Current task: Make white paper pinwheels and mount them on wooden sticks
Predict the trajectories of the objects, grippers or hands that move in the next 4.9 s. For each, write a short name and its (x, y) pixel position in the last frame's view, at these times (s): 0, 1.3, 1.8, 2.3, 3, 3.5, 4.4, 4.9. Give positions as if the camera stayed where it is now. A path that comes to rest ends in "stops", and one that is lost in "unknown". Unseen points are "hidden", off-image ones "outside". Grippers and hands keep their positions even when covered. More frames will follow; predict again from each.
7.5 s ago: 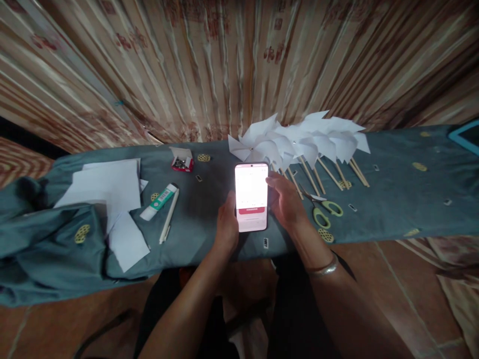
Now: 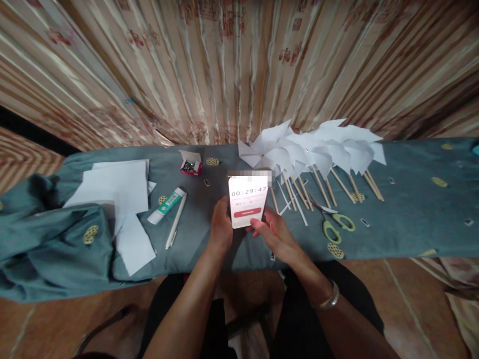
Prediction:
smartphone with lit screen: (248, 200) hidden hidden hidden (233, 195) (234, 197) stops

